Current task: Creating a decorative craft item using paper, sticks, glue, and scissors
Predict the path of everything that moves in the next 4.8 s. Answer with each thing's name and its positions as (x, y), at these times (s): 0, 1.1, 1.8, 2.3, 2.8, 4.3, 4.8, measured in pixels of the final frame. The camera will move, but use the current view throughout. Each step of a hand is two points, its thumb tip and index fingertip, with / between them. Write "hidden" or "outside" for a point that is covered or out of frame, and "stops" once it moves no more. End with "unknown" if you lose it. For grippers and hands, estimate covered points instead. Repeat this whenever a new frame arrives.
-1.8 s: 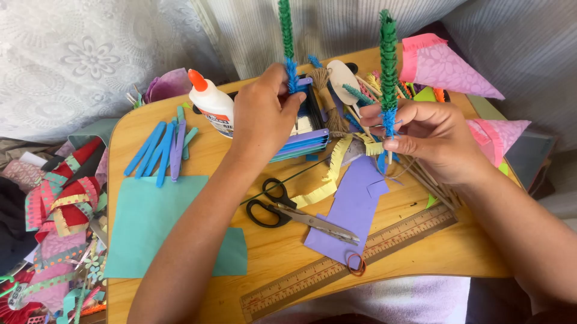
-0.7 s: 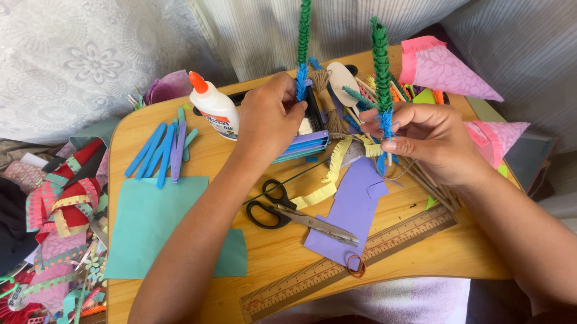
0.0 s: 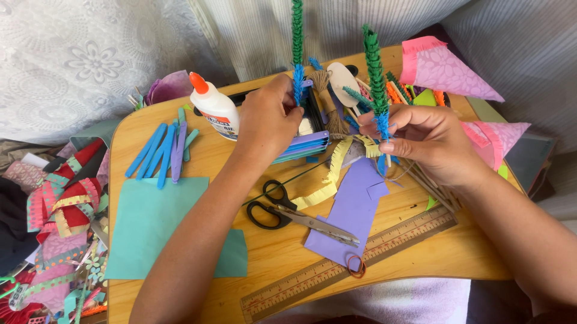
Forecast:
thin green and blue paper-wrapped stick: (298, 72) (309, 77) (329, 78) (322, 88) (314, 89) stops
thick green and blue paper-fringed stick: (381, 112) (381, 112) (381, 112) (380, 111) (386, 106) (417, 68) (410, 70)
left hand: (297, 111)/(290, 106) (303, 115)/(296, 113) (304, 120)/(304, 121) (306, 125)/(298, 123) (304, 115)/(293, 110) (379, 157)/(378, 161) (383, 159)/(381, 166)
right hand: (382, 151)/(386, 137) (382, 150)/(386, 137) (382, 150)/(385, 135) (382, 148)/(386, 136) (385, 146)/(384, 131) (414, 113)/(393, 121) (394, 128)/(391, 122)

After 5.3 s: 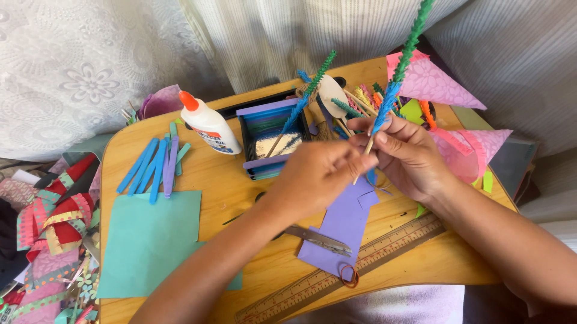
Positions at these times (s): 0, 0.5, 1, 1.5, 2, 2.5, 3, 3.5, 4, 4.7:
thin green and blue paper-wrapped stick: (301, 103) (302, 103) (312, 71) (355, 51) (372, 94) stops
thick green and blue paper-fringed stick: (395, 83) (407, 68) (437, 54) (481, 35) (463, 42) (443, 52) (408, 74) (405, 88) (403, 88) (408, 99)
blue and purple craft stick box: (275, 135) (275, 135) (275, 135) (275, 135) (283, 134) (282, 124) (279, 133) stops
left hand: (370, 157)/(362, 173) (288, 129)/(282, 128) (303, 111)/(297, 113) (361, 90)/(355, 98) (299, 167)/(293, 168) (300, 154)/(296, 154) (365, 165)/(361, 163) (370, 169)/(370, 166) (370, 167)/(371, 174) (377, 169)/(376, 191)
right hand: (377, 137)/(371, 135) (387, 119)/(379, 119) (409, 109)/(399, 110) (433, 93)/(428, 94) (422, 100)/(418, 101) (411, 109)/(409, 110) (385, 124)/(379, 124) (381, 139)/(378, 140) (383, 136)/(376, 132) (388, 148)/(380, 148)

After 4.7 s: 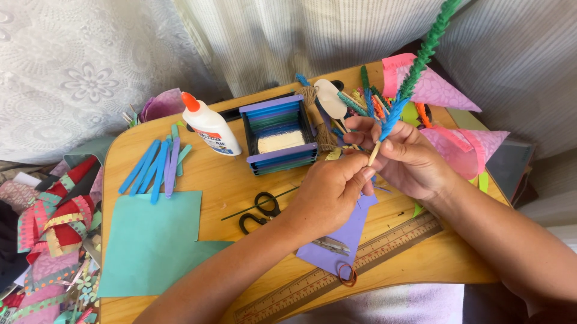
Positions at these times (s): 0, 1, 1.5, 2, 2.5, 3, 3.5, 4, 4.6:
thick green and blue paper-fringed stick: (402, 98) (362, 60) (371, 64) (373, 68) (391, 78) (407, 80) (407, 78) (397, 89) (395, 90)
yellow fringed paper strip: (334, 156) (334, 156) (334, 156) (334, 156) (334, 156) (334, 156) (334, 156) (307, 183) (374, 205)
left hand: (372, 167)/(372, 188) (356, 152)/(378, 146) (360, 155)/(378, 150) (359, 157)/(378, 153) (362, 161)/(380, 158) (343, 153)/(357, 149) (311, 188)/(295, 204) (267, 189)/(277, 194) (278, 212)/(298, 209)
right hand: (383, 146)/(376, 147) (402, 146)/(368, 116) (386, 142)/(397, 124) (399, 119)/(389, 126) (386, 126)/(364, 116) (386, 124)/(379, 127) (385, 124)/(382, 126) (378, 134)/(379, 131) (377, 134)/(385, 130)

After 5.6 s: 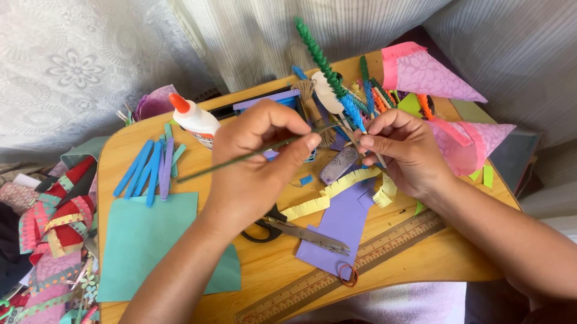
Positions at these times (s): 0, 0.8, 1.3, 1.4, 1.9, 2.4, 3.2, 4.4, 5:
thin dark green paintbrush: (261, 151) (271, 153) (285, 164) (282, 165) (284, 162) (282, 164) (273, 155) (284, 167) (270, 159)
left hand: (317, 136)/(304, 138) (322, 136)/(318, 134) (337, 146)/(337, 142) (332, 141)/(332, 135) (334, 148)/(336, 145) (333, 143)/(333, 137) (323, 137)/(321, 131) (330, 147)/(333, 154) (323, 135)/(322, 134)

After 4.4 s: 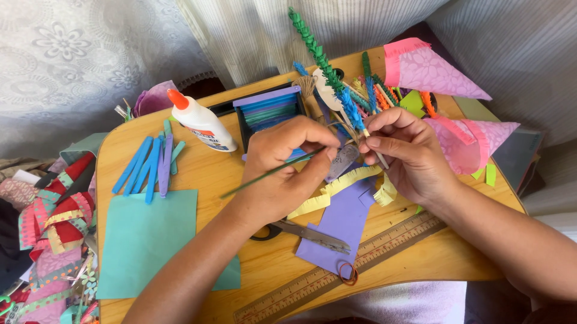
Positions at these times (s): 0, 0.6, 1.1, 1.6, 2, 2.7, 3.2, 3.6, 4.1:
thin dark green paintbrush: (285, 166) (271, 158) (279, 163) (263, 153) (272, 159) (269, 159) (269, 159) (268, 156) (271, 164)
left hand: (332, 146)/(334, 153) (325, 134)/(323, 133) (336, 145)/(337, 140) (317, 135)/(316, 124) (328, 140)/(328, 135) (325, 139)/(327, 133) (323, 137)/(323, 133) (320, 134)/(322, 129) (330, 143)/(328, 139)

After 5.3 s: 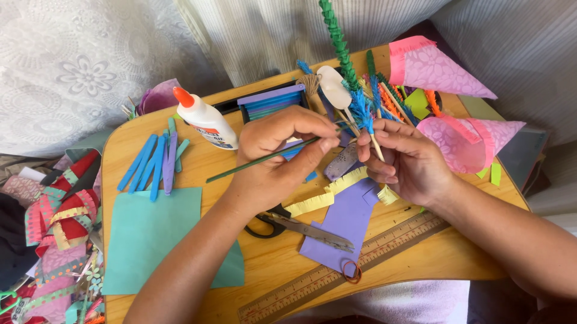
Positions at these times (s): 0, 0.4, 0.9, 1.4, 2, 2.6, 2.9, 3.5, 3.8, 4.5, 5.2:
thick green and blue paper-fringed stick: (355, 92) (356, 91) (356, 97) (357, 98) (356, 98) (354, 100) stops
thin dark green paintbrush: (278, 154) (274, 153) (269, 155) (269, 158) (267, 169) (278, 172) (264, 168) (270, 169) (266, 176) (269, 175) (272, 186)
left hand: (332, 138)/(335, 138) (334, 141)/(333, 138) (325, 130)/(326, 128) (329, 135)/(327, 138) (320, 133)/(328, 136) (331, 144)/(337, 148) (313, 135)/(324, 136) (315, 136)/(325, 134) (315, 139)/(325, 139) (320, 139)/(325, 139) (320, 143)/(330, 148)
right hand: (375, 137)/(364, 142) (375, 136)/(362, 142) (375, 138)/(371, 133) (375, 139)/(372, 134) (375, 141)/(376, 134) (381, 137)/(377, 131) (380, 139)/(379, 131) (377, 142)/(380, 132) (379, 139)/(384, 130) stops

